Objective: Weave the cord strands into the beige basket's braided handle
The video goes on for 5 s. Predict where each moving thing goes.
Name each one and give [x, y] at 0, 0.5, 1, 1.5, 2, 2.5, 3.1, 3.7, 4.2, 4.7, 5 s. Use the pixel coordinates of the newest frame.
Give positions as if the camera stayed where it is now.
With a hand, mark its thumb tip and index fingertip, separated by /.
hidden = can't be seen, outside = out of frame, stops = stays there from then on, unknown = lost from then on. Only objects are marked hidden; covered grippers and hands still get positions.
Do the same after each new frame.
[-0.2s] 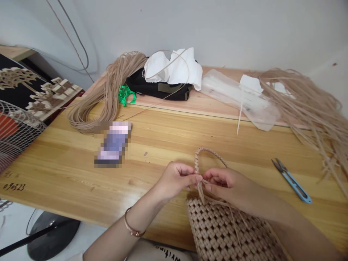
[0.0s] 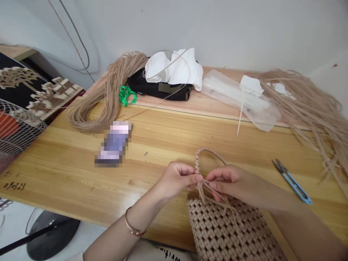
beige woven basket with braided handle: [227, 228] [227, 227] [225, 226] [224, 226] [222, 225] [216, 226] [228, 220] [229, 219] [226, 219] stops
left hand: [208, 178]/[200, 185] [207, 178]/[201, 186] [204, 178]/[201, 185] [205, 178]/[201, 186] [207, 178]/[200, 189] [208, 184]/[202, 187] [206, 183]/[206, 192] [203, 177]/[202, 183] [208, 176]/[206, 184] [208, 173]/[205, 180] [210, 172]/[205, 179]
right hand: [206, 183]/[206, 193] [209, 182]/[204, 183] [208, 183]/[205, 188] [207, 185]/[207, 194] [204, 184]/[204, 191] [209, 191]/[209, 202] [217, 164]/[207, 152] [202, 151]/[202, 155] [205, 179]/[207, 180] [205, 181]/[201, 184] [203, 179]/[203, 185]

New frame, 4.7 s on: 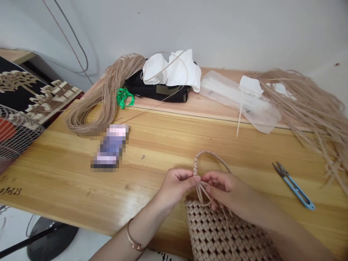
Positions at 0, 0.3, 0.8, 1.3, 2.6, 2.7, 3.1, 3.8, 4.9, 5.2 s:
beige woven basket with braided handle: [224, 231] [222, 229] [221, 228] [221, 228] [219, 229] [219, 229] [219, 229] [219, 230] [234, 244] [243, 255]
left hand: [205, 178]/[202, 185] [207, 177]/[202, 184] [207, 177]/[201, 185] [208, 176]/[203, 185] [205, 188]/[204, 183] [202, 192]/[204, 184] [201, 190]/[207, 182] [200, 187]/[208, 187] [211, 210]/[243, 211] [235, 204]/[247, 213]
right hand: [203, 186]/[199, 188] [201, 184]/[200, 190] [200, 189]/[208, 197] [203, 192]/[207, 198] [201, 186]/[209, 196] [202, 187]/[209, 196] [201, 191]/[205, 197] [204, 189]/[206, 196] [227, 199]/[228, 208] [238, 203]/[230, 207]

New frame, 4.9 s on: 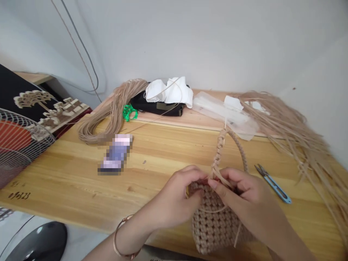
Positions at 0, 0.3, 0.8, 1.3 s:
beige woven basket with braided handle: [216, 215] [222, 219] [226, 221] [217, 208]
left hand: [201, 193]/[222, 190] [215, 185]/[224, 190] [214, 188]/[215, 179] [193, 171]/[191, 174]
right hand: [211, 182]/[213, 192] [216, 181]/[213, 188] [208, 186]/[197, 185] [203, 192]/[192, 189]

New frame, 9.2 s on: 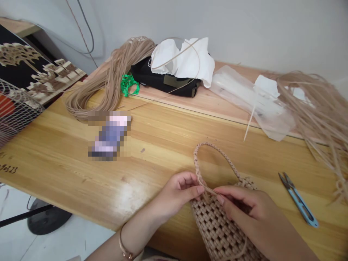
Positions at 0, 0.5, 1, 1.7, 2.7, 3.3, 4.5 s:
beige woven basket with braided handle: [229, 221] [228, 221] [232, 226] [233, 231] [205, 231] stops
left hand: [209, 188]/[207, 188] [206, 186]/[202, 190] [207, 192]/[205, 199] [209, 195]/[206, 198] [204, 186]/[200, 190] [200, 191]/[199, 182] [196, 192]/[194, 185]
right hand: [219, 196]/[208, 195] [217, 198]/[206, 197] [214, 208]/[207, 211] [213, 194]/[211, 206] [197, 184]/[201, 196] [199, 192]/[198, 199] [196, 188]/[194, 196]

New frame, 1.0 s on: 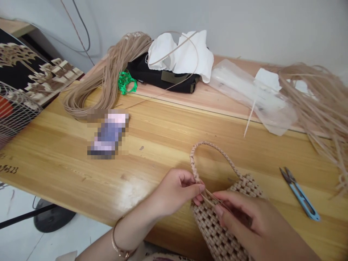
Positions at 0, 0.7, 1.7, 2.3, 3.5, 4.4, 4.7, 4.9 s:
beige woven basket with braided handle: [231, 221] [232, 226] [204, 226] [202, 224] [203, 227] [204, 230] stops
left hand: [207, 188]/[204, 195] [208, 191]/[206, 194] [203, 182]/[199, 186] [200, 187]/[199, 179] [195, 188]/[194, 182] [192, 184]/[192, 178] [190, 185]/[193, 187] [193, 183]/[196, 186]
right hand: [214, 204]/[207, 207] [213, 190]/[210, 202] [196, 181]/[200, 192] [199, 188]/[198, 196] [195, 184]/[193, 192] [195, 187]/[193, 195] [194, 189]/[191, 196] [193, 188]/[190, 196]

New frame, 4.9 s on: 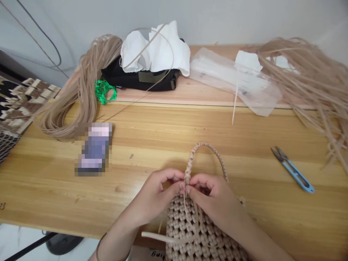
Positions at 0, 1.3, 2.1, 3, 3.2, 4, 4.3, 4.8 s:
left hand: [185, 183]/[189, 185] [188, 183]/[187, 187] [187, 184]/[185, 192] [187, 184]/[186, 191] [189, 187]/[187, 192] [189, 188]/[187, 191] [187, 185]/[187, 187] [187, 182]/[185, 183]
right hand: [187, 187]/[185, 196] [193, 188]/[187, 191] [193, 194]/[187, 199] [192, 192]/[189, 203] [194, 192]/[189, 202] [193, 188]/[190, 199] [190, 186]/[185, 200] [187, 183]/[178, 190]

